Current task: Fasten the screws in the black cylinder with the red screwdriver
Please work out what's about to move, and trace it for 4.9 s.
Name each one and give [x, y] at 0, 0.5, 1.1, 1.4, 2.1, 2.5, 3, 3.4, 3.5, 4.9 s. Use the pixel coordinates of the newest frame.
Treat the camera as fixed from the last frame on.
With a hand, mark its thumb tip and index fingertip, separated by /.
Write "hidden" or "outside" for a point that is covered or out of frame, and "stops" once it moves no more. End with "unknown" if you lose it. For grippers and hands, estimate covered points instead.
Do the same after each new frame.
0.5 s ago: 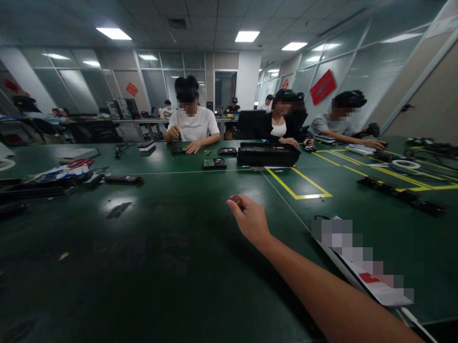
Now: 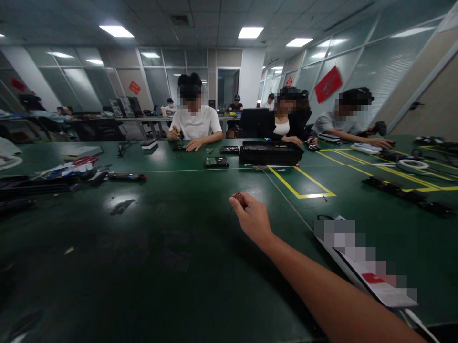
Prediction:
red screwdriver: [238, 198] [236, 200] [242, 199] [245, 197] [233, 204] [233, 204] [233, 209] [231, 207] [232, 208] [235, 203]
black cylinder: hidden hidden [205, 201] [216, 212] [212, 213] stops
small round metal insert: hidden hidden [206, 200] [219, 210] [214, 211] stops
right hand: [231, 199]/[230, 201] [228, 201]/[233, 207] [235, 198]/[236, 208] [238, 197]/[239, 208] [235, 201]/[233, 200] [236, 200]/[234, 200] [234, 200]/[232, 206] [233, 207]/[227, 205] [233, 203]/[228, 204] [238, 196]/[234, 199]

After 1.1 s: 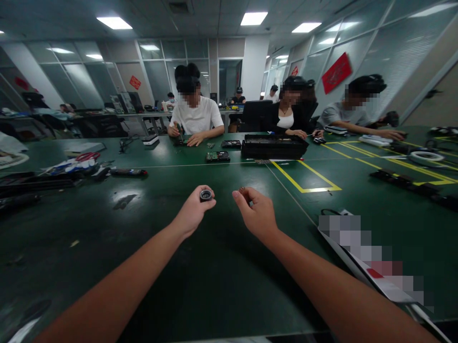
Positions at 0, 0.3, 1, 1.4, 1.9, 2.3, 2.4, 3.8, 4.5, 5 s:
red screwdriver: [242, 192] [245, 191] [233, 198] [233, 198] [233, 203] [231, 202] [232, 202] [235, 197] [233, 201] [233, 200]
black cylinder: [205, 195] [216, 206] [212, 207] [211, 206] [214, 209] [210, 206] stops
small round metal insert: [205, 194] [219, 204] [214, 205] [213, 204] [216, 207] [212, 204] stops
left hand: [217, 203]/[213, 193] [225, 213]/[225, 202] [220, 211]/[222, 202] [219, 210]/[221, 199] [220, 213]/[223, 201] [217, 209]/[219, 199] stops
right hand: [235, 192]/[236, 202] [238, 191]/[240, 202] [235, 195]/[233, 194] [236, 194]/[234, 194] [234, 194]/[232, 200] [233, 201]/[227, 199] [233, 197]/[228, 198] [238, 190]/[235, 193] [236, 193]/[232, 197] [235, 195]/[233, 190]

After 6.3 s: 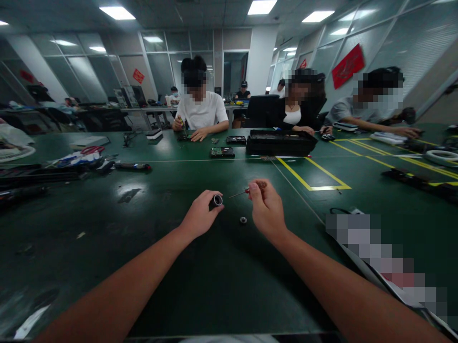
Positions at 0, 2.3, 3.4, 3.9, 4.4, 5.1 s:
right hand: [252, 184]/[247, 188] [247, 185]/[243, 188] [246, 185]/[243, 189] [246, 185]/[242, 189] [243, 187]/[240, 189] [256, 183]/[250, 185]

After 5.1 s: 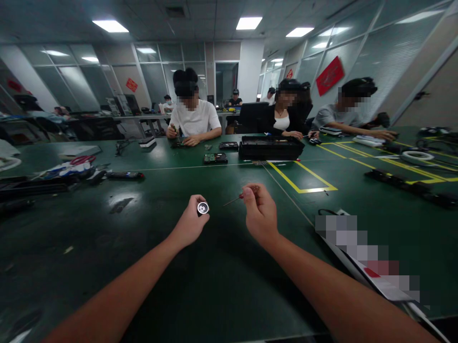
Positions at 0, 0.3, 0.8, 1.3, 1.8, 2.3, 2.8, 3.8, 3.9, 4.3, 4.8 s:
red screwdriver: [241, 195] [236, 198] [229, 202] [229, 202] [230, 199] [232, 198] [234, 198] [230, 200] [229, 200] [227, 203] [227, 206]
left hand: [209, 213]/[206, 202] [213, 216]/[214, 206] stops
right hand: [246, 188]/[241, 191] [242, 194]/[237, 192] [231, 200]/[228, 199] [231, 196]/[229, 198] [232, 193]/[232, 198] [235, 190]/[233, 196] [235, 189]/[234, 195] [231, 195]/[231, 193] [232, 195]/[231, 193] [229, 199]/[228, 197] [229, 199]/[223, 199]

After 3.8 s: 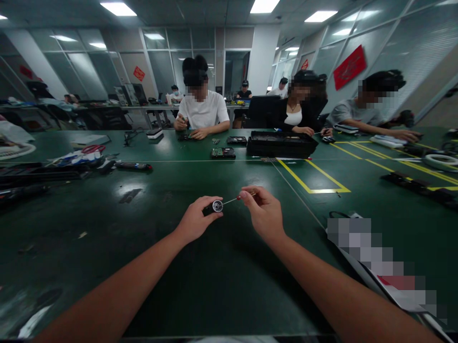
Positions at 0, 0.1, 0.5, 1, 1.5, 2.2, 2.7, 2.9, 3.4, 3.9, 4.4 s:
red screwdriver: [239, 197] [239, 198] [237, 200] [237, 203] [234, 205] [242, 197] [240, 197] [238, 198] [235, 201] stops
right hand: [241, 193]/[240, 191] [242, 192]/[241, 191] [239, 196]/[238, 194] [239, 197]/[232, 196] [235, 201]/[228, 193] [249, 185]/[244, 192] [245, 189]/[241, 193] [243, 190]/[239, 194] [234, 200]/[234, 198] [237, 195]/[233, 202] [236, 199]/[231, 199]

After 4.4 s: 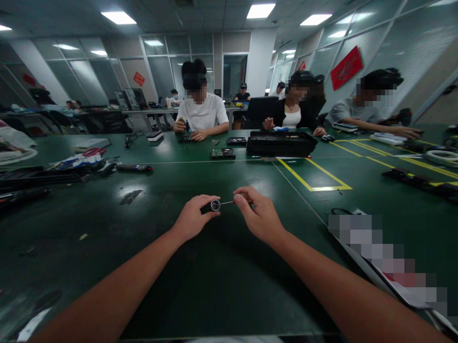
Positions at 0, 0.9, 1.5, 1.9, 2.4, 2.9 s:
red screwdriver: [235, 201] [243, 194] [242, 196] [247, 187] stops
black cylinder: [210, 207] [212, 207] [211, 204] [202, 196] [219, 205] [186, 192]
small round metal insert: [215, 205] [217, 206] [216, 203] [226, 207] [225, 206] hidden
left hand: [218, 212]/[221, 199] [217, 212]/[221, 199] [217, 210]/[218, 196] [212, 193]/[211, 194] [227, 209]/[226, 204] [194, 186]/[196, 183]
right hand: [237, 197]/[232, 197] [249, 187]/[244, 190] [246, 189]/[242, 192] [244, 190]/[240, 182] [240, 192]/[237, 188] [244, 190]/[239, 189]

